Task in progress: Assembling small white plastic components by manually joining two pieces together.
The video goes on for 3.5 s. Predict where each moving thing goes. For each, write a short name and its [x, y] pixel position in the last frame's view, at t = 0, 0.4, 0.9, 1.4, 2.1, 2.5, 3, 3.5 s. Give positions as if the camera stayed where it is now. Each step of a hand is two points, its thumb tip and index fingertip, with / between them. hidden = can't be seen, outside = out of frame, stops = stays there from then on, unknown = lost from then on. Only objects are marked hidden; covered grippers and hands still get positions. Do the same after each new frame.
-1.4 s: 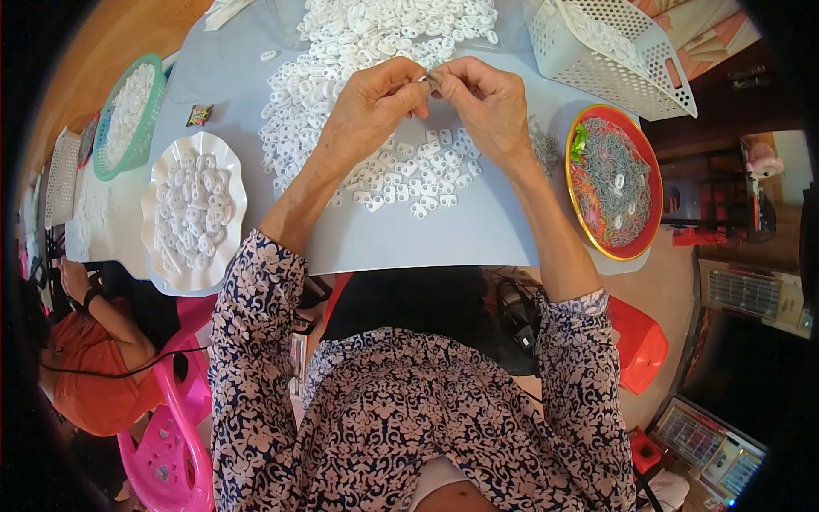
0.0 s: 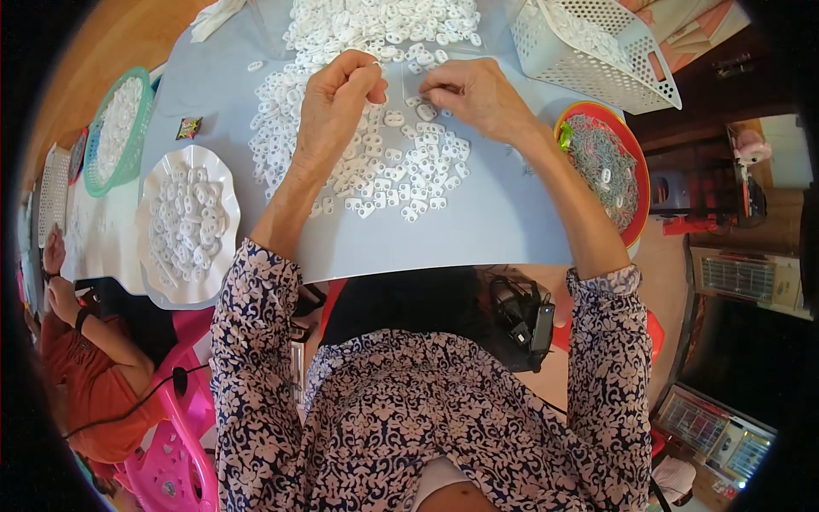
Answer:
right hand: [434, 91]/[429, 86] [422, 96]/[417, 91] [436, 96]/[431, 88] [435, 91]/[432, 87] [437, 65]/[425, 59] [461, 67]/[459, 65] [500, 86]/[498, 82] [471, 86]/[463, 85]

